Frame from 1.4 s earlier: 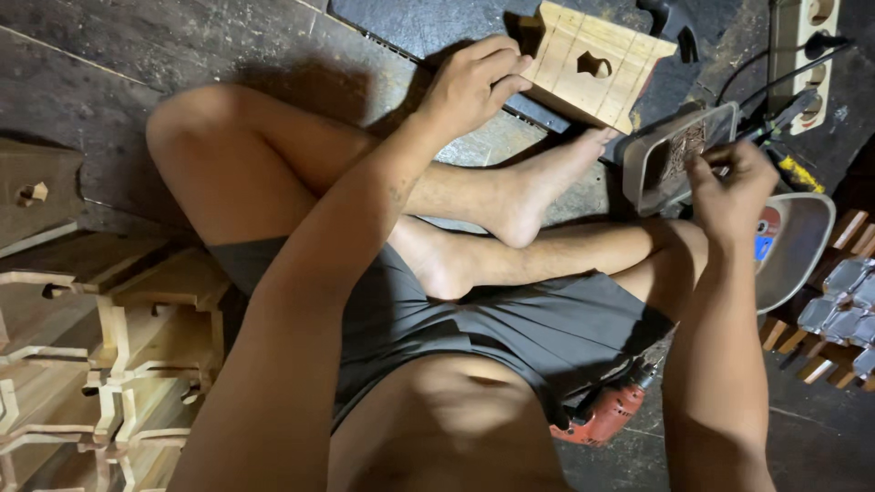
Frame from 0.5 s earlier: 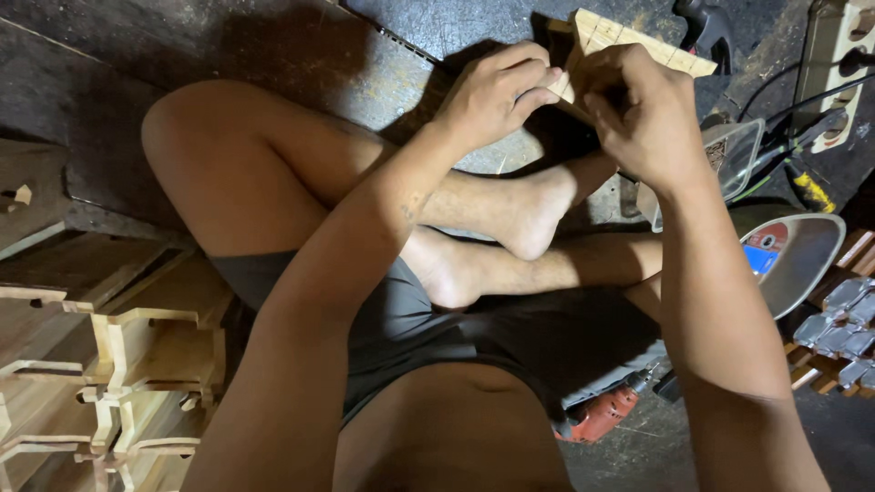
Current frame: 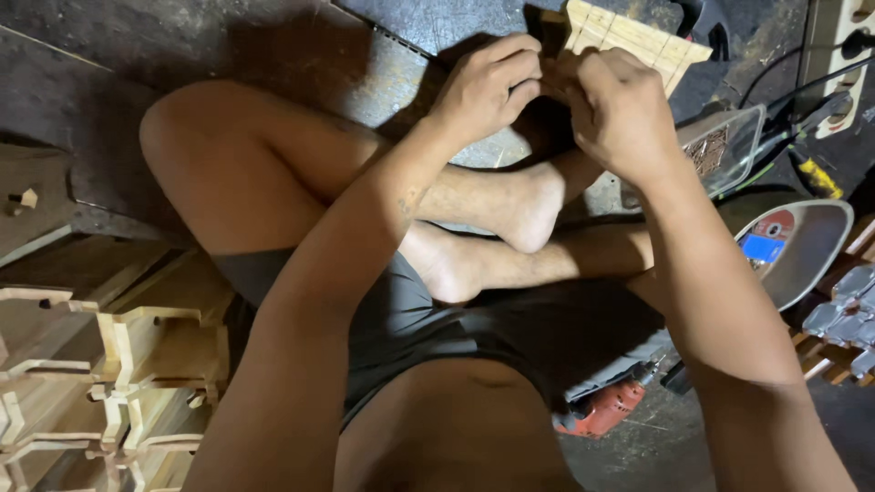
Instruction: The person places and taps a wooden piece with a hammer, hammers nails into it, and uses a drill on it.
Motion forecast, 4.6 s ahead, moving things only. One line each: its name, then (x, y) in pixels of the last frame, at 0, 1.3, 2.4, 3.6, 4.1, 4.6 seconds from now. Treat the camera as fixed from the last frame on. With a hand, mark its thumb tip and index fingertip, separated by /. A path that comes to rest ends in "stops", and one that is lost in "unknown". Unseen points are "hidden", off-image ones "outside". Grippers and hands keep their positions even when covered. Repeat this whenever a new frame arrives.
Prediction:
wooden box piece with cutout: (632, 49) (623, 55) (633, 61) (644, 28) (595, 64) (613, 64)
claw hammer with red and black handle: (704, 36) (636, 117) (609, 128) (657, 98) (701, 36) (696, 35)
left hand: (542, 89)/(537, 84) (525, 85)/(531, 85) (538, 78)/(535, 83) (543, 89)/(536, 84) (575, 71)/outside (598, 133)/(668, 23)
right hand: (586, 95)/(596, 103) (630, 186)/(642, 125) (596, 191)/(617, 138) (621, 182)/(653, 115) (687, 47)/(714, 27) (655, 177)/(652, 177)

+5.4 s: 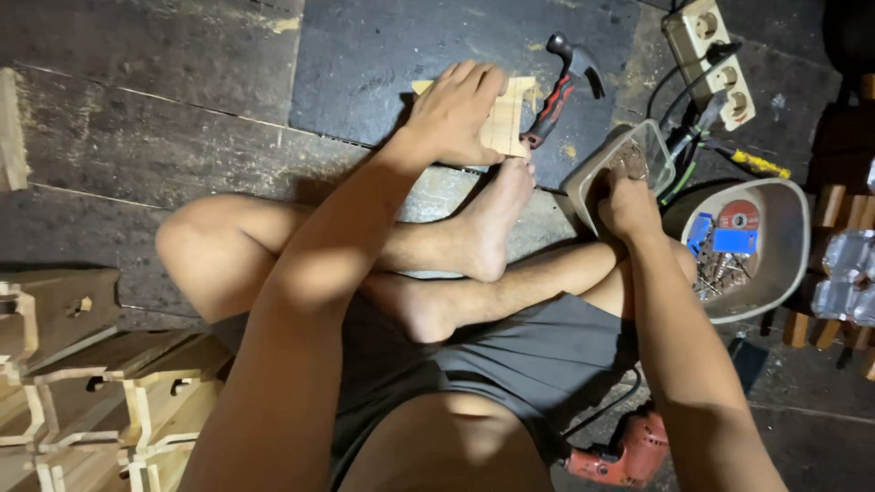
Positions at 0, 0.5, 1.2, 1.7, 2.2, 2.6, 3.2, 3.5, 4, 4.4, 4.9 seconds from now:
claw hammer with red and black handle: (562, 87) (562, 87) (562, 87) (562, 87) (562, 87) (562, 87) (576, 130) (541, 171) (563, 150) (518, 181) (510, 170)
small nail: hidden hidden (518, 136) (515, 145) (512, 152) (510, 157) (510, 157) (510, 157) (510, 157) (510, 157) hidden
left hand: (505, 169)/(499, 102) (509, 172)/(498, 98) (503, 166)/(500, 92) (505, 166)/(500, 91) (499, 151)/(510, 90) (513, 164)/(507, 85) (510, 165)/(500, 93) (528, 166)/(511, 82) (507, 156)/(511, 105) (520, 165)/(518, 97) (512, 155)/(505, 90)
right hand: (610, 213)/(613, 195) (618, 203)/(613, 190) (524, 145)/(540, 144) (523, 144)/(536, 153) (509, 152)/(514, 159) (542, 144)/(546, 113) (567, 182)/(593, 131) (555, 228)/(552, 175) (562, 212)/(586, 165) (548, 227)/(560, 175) (546, 223)/(551, 179)

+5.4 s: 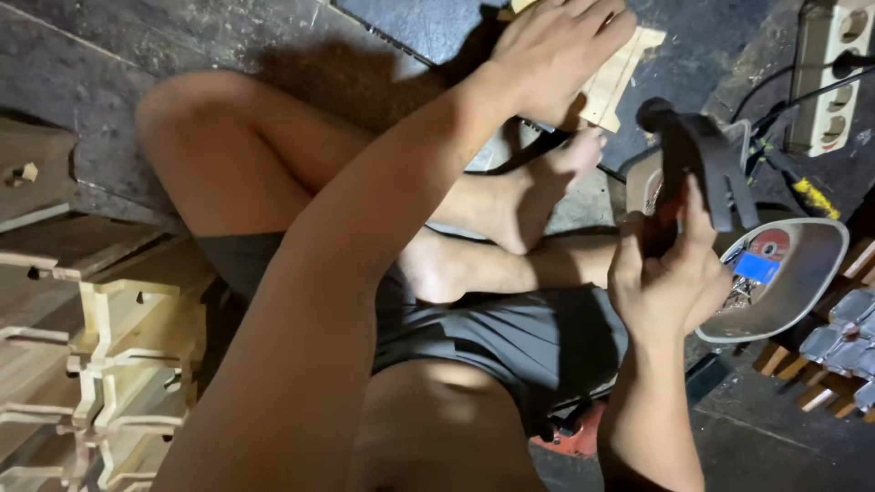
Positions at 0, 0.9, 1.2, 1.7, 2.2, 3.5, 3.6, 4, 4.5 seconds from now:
wooden box piece with cutout: (612, 71) (599, 88) (606, 51) (627, 100) (692, 125) outside outside (583, 28) (584, 53)
claw hammer with red and black handle: (681, 171) (620, 172) (643, 146) (662, 26) (654, 40) stops
small nail: hidden hidden hidden hidden hidden hidden hidden (617, 157) (563, 89)
left hand: (595, 120)/(619, 33) (566, 113)/(619, 34) (578, 129)/(613, 36) (538, 159)/(646, 33) (591, 194)/(657, 93) (617, 53)/outside (610, 53)/outside (515, 101)/(571, 9) (528, 113)/outside
right hand: (640, 226)/(695, 184) (606, 225)/(636, 171) (620, 205)/(663, 157) (658, 56)/(687, 28) (634, 182)/(640, 172) (666, 182)/(680, 169) (649, 187)/(666, 173) (616, 173)/(627, 173) (574, 95)/(595, 103)

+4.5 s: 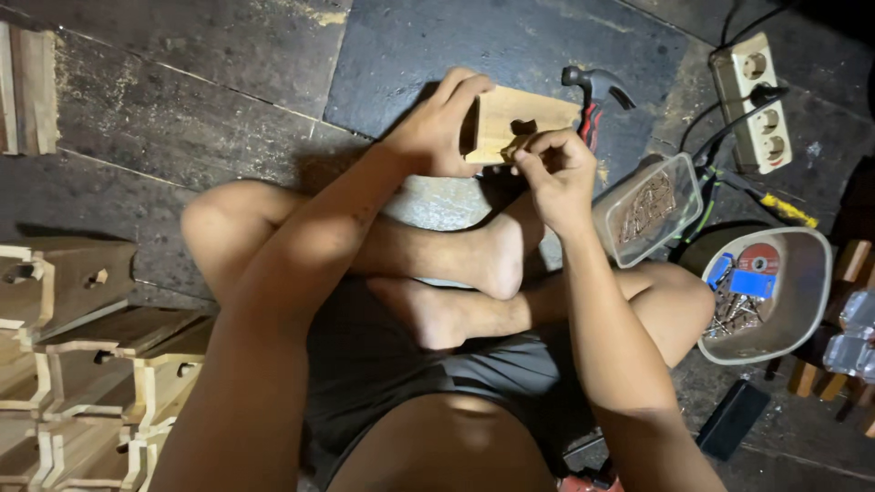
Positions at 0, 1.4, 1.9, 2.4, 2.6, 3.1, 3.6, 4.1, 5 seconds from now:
claw hammer with red and black handle: (591, 104) (597, 106) (642, 147) (601, 173) (548, 195) (555, 174) (578, 179) (608, 167) (578, 169)
right hand: (522, 158)/(539, 161) (582, 155)/(616, 131) (611, 207)/(669, 167) (570, 241)/(598, 212) (546, 248)/(546, 216) (552, 231)/(566, 198) (546, 229)/(566, 193) (558, 229)/(576, 202) (553, 231)/(578, 204)

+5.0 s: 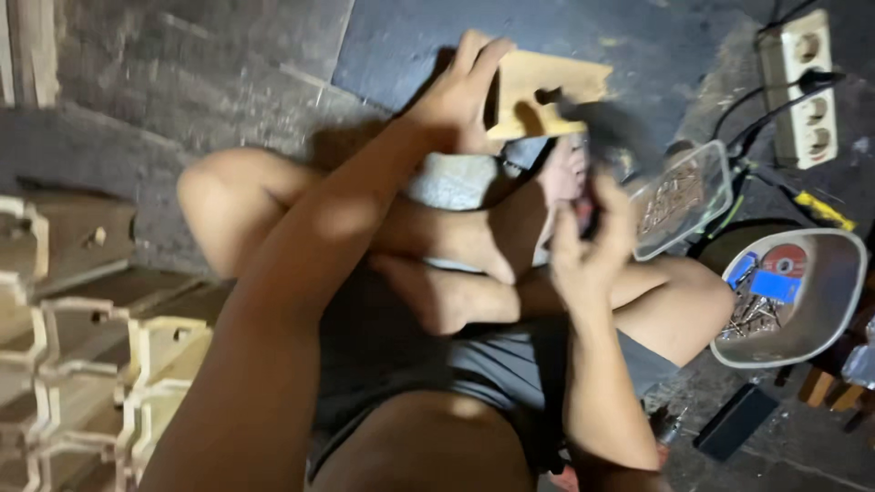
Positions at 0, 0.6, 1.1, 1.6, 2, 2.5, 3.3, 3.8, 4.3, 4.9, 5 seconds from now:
wooden box piece with cutout: (544, 96) (549, 94) (559, 91) (559, 84) (559, 94) (560, 77) (557, 88) (570, 66) (563, 78) stops
claw hammer with red and black handle: (602, 153) (612, 166) (615, 159) (586, 123) (589, 130) (599, 108) (574, 129) (574, 124) (605, 176) (648, 102) (641, 104)
left hand: (513, 151)/(517, 58) (509, 118)/(478, 68) (518, 146)/(503, 80) (533, 142)/(533, 114) (531, 145)/(523, 113) (529, 140)/(514, 116) (526, 142)/(509, 127) (524, 143)/(506, 126) (532, 141)/(500, 101) (518, 145)/(517, 102) (512, 147)/(518, 103)
right hand: (569, 219)/(599, 190) (580, 225)/(620, 186) (584, 217)/(625, 177) (562, 203)/(596, 155) (577, 207)/(614, 164) (566, 202)/(599, 155) (564, 203)/(591, 152) (553, 214)/(570, 186) (577, 231)/(611, 189) (641, 116)/(654, 108) (637, 131)/(649, 126)

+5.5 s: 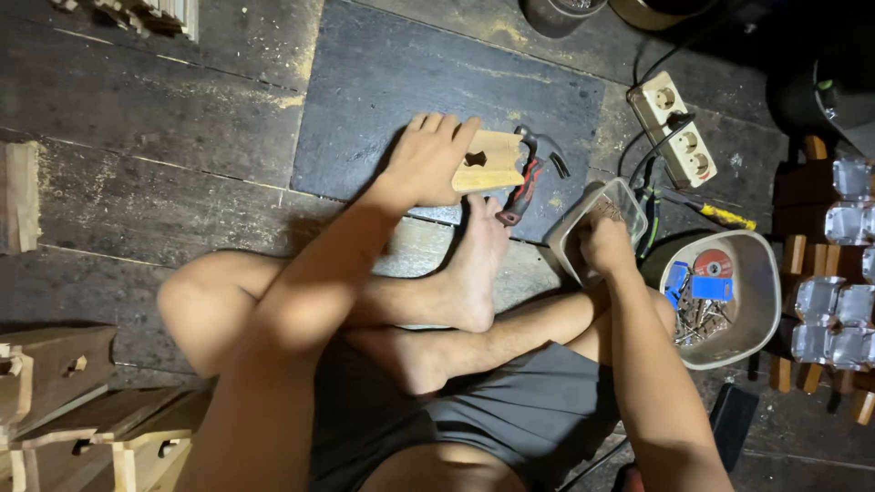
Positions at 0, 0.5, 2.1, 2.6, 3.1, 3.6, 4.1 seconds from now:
red corded drill: (629, 480) (629, 480) (629, 480) (629, 480) outside (774, 335) (625, 213)
left hand: (460, 203)/(478, 130) (460, 207)/(481, 137) (463, 193)/(470, 137) (484, 191)/(481, 190) (469, 137)/(465, 147) (483, 148)/(479, 148) (483, 146)/(489, 127)
right hand: (586, 238)/(582, 233) (605, 238)/(617, 227) (486, 189)/(490, 192) (653, 415)/(687, 431) outside (751, 348)/(755, 338) (676, 283)/(655, 285)

